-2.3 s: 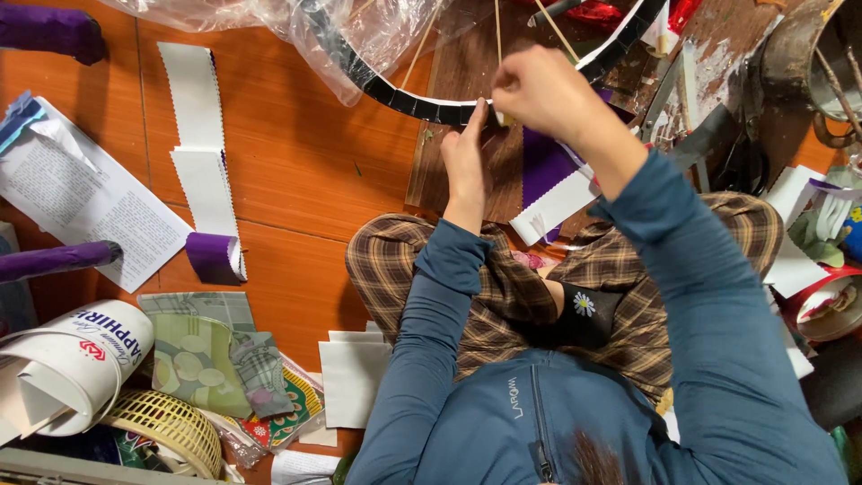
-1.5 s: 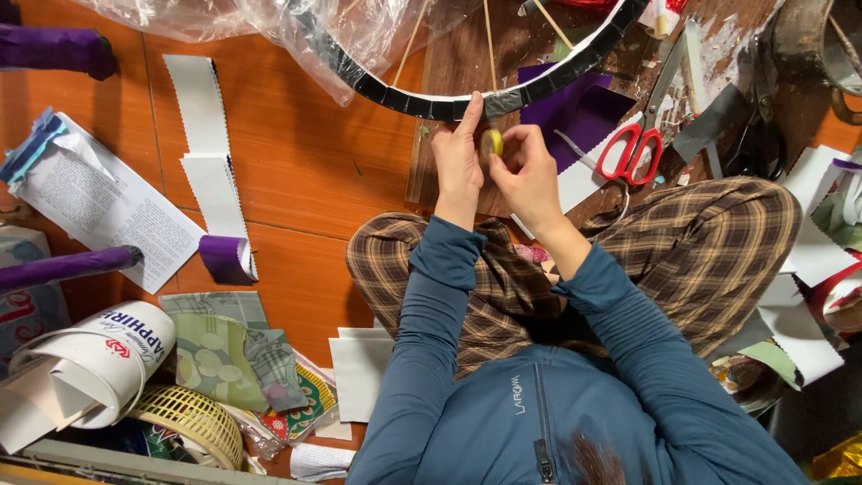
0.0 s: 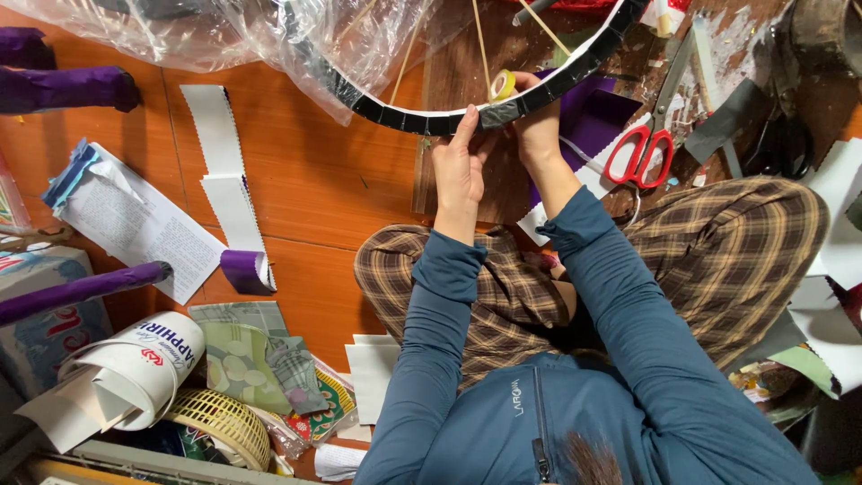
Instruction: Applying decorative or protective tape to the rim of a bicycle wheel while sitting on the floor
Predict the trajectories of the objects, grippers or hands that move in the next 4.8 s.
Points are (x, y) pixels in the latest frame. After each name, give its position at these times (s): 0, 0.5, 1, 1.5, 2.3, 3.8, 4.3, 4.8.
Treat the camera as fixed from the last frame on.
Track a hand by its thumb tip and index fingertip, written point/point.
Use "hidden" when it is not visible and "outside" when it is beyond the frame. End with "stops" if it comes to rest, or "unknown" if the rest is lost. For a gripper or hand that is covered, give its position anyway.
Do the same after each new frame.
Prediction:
small yellow tape roll: (502, 86) (498, 92) (499, 92) (506, 75) (498, 144) (488, 153) (499, 152) (509, 150)
red-handled scissors: (651, 137) (651, 137) (651, 137) (651, 137) (651, 137) (651, 137) (651, 137) (668, 145)
black-rimmed spoked wheel: (465, 57) (464, 58) (463, 56) (461, 58) (464, 64) (459, 61) (462, 73) (484, 83)
left hand: (471, 116)/(476, 114) (469, 119)/(474, 116) (472, 116)/(478, 110) (472, 116)/(477, 113) (480, 106)/(475, 116) (487, 137)/(479, 122) (494, 136)/(486, 123) (498, 137)/(496, 138)
right hand: (500, 94)/(503, 78) (522, 80)/(521, 74) (502, 86)/(503, 47) (500, 55)/(524, 26) (484, 163)/(497, 148) (498, 114)/(484, 88) (499, 106)/(482, 64) (641, 168)/(670, 135)

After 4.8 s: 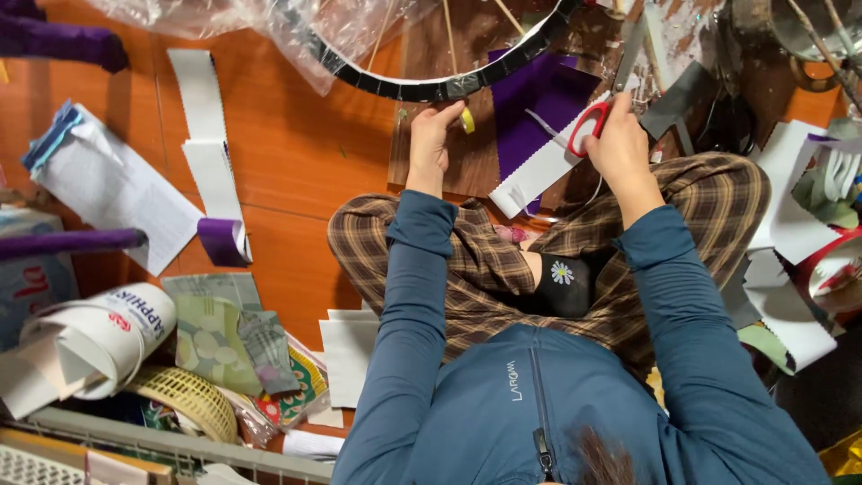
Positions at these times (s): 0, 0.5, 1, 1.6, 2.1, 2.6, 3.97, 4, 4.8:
small yellow tape roll: (467, 120) (460, 119) (455, 132) (452, 140) (449, 145) (346, 149) (409, 126) (408, 126) (422, 140)
red-handled scissors: (609, 105) (566, 154) (513, 113) (497, 105) (483, 111) (433, 162) stops
black-rimmed spoked wheel: (428, 40) (428, 40) (428, 40) (428, 40) (428, 40) (428, 40) (411, 38) (412, 37) (409, 19)
left hand: (457, 106)/(456, 108) (455, 101)/(447, 106) (457, 114)/(449, 121) (451, 124)/(449, 121) (451, 126)/(450, 127) (327, 130)/(340, 128) (429, 96)/(410, 105) (430, 96)/(409, 104) (436, 121)/(427, 127)
right hand: (590, 137)/(614, 103) (570, 179)/(568, 157) (524, 145)/(527, 119) (502, 140)/(509, 117) (492, 141)/(500, 116) (452, 88)/(452, 96) (441, 90)/(451, 90) (436, 86)/(448, 87) (514, 71)/(508, 69)

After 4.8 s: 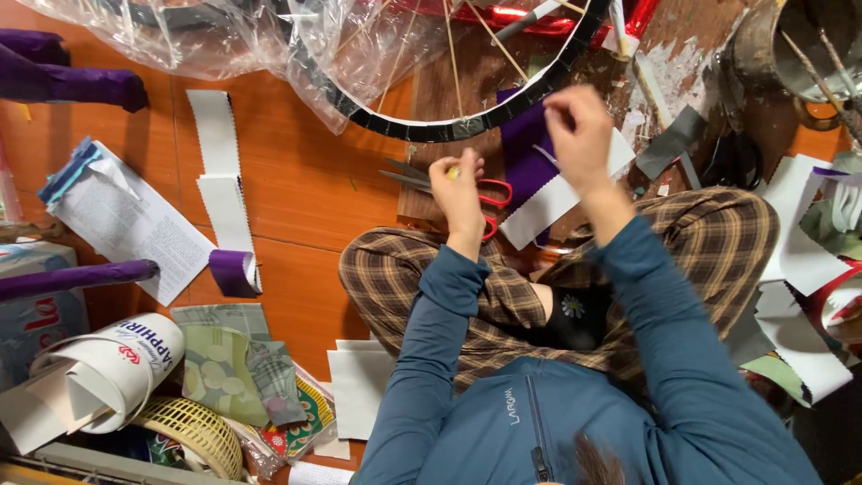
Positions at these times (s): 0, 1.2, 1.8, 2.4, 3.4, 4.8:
small yellow tape roll: (454, 172) hidden (522, 149) hidden (571, 151) (572, 149)
black-rimmed spoked wheel: (444, 57) (475, 87) (485, 78) (480, 82) stops
left hand: (469, 154)/(459, 159) (527, 136)/(527, 121) (542, 143)/(530, 137) (563, 177)/(574, 151) (566, 133)/(573, 127) (563, 128)/(578, 135)
right hand: (550, 107)/(544, 105) (553, 124)/(541, 105) (588, 105)/(576, 78) (564, 170)/(564, 152) (548, 79)/(547, 77) (562, 108)/(554, 99)

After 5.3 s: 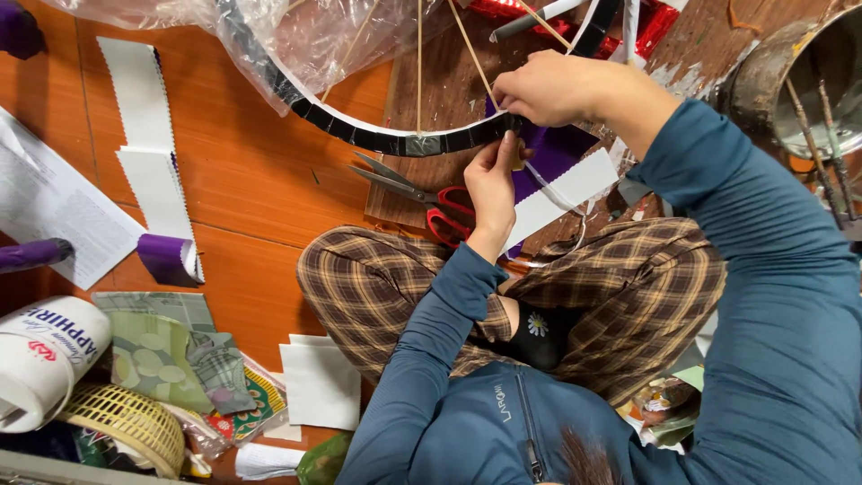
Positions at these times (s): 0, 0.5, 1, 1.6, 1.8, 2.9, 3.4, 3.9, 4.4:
small yellow tape roll: (519, 156) (516, 153) (523, 140) (521, 138) (523, 138) (514, 86) (504, 85) (501, 66) (509, 65)
black-rimmed spoked wheel: (420, 65) (413, 61) (413, 52) (413, 54) (414, 52) (424, 49) stops
left hand: (510, 138)/(523, 144) (508, 139)/(516, 140) (519, 132)/(500, 94) (518, 133)/(504, 100) (527, 128)/(507, 99) (522, 129)/(509, 94) (525, 124)/(510, 92) (526, 125)/(512, 94) (504, 120)/(506, 99)
right hand: (515, 106)/(510, 103) (530, 117)/(500, 89) (531, 114)/(502, 84) (560, 116)/(555, 118) (530, 127)/(529, 115) (529, 79)/(534, 69) (515, 74)/(512, 49) (508, 46)/(508, 37) (513, 43)/(525, 40)

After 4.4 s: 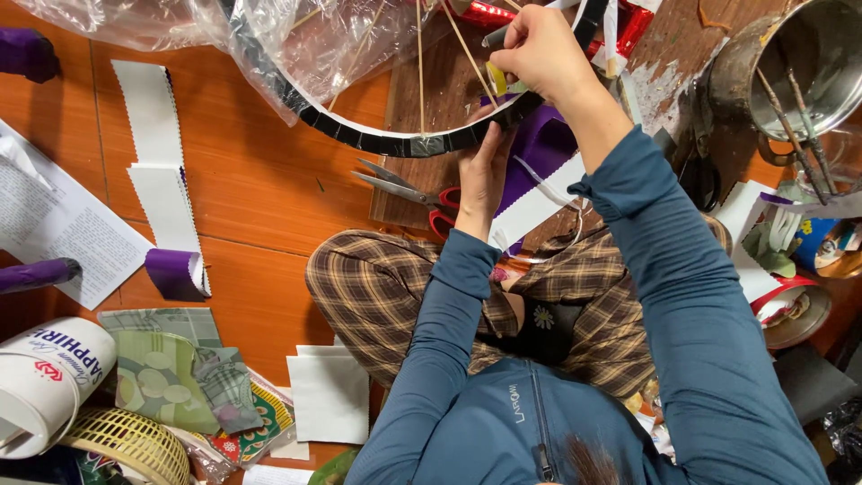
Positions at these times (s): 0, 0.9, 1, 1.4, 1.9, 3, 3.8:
small yellow tape roll: (497, 77) (511, 145) (509, 146) (513, 131) (493, 117) hidden (495, 112)
left hand: (496, 127)/(497, 108) (505, 120)/(493, 107) (504, 119)/(491, 107) (492, 125)/(481, 116) (488, 130)/(479, 123) (487, 132)/(476, 118) (483, 131)/(482, 123)
right hand: (500, 57)/(511, 53) (512, 147)/(516, 138) (511, 146)/(515, 137) (504, 140)/(504, 134) (498, 137)/(500, 126) (470, 112)/(472, 104) (480, 93)/(481, 86)

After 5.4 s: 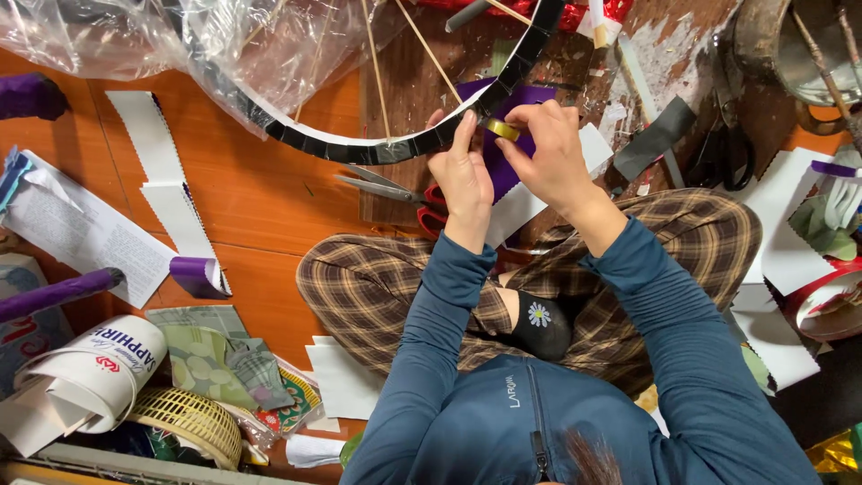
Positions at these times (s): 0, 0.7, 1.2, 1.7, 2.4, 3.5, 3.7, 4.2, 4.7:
small yellow tape roll: (502, 129) (515, 104) (510, 123) (498, 103) (481, 76) hidden hidden hidden hidden
black-rimmed spoked wheel: (377, 67) (376, 71) (381, 74) (383, 66) (377, 60) (377, 65) (379, 59) (377, 49) (374, 45)
left hand: (474, 108)/(442, 105) (462, 120)/(464, 96) (478, 121)/(478, 96) (482, 118)/(486, 92) (492, 120)/(485, 97) (489, 120)/(487, 97) (492, 109)/(491, 88) (479, 106)/(482, 93) (463, 111)/(476, 98)
right hand: (496, 137)/(503, 116) (505, 121)/(509, 105) (511, 91)/(521, 93) (499, 91)/(510, 76) (471, 64)/(472, 47) (512, 125)/(517, 121) (515, 122)/(516, 121) (512, 123)/(512, 125) (503, 125)/(508, 114)

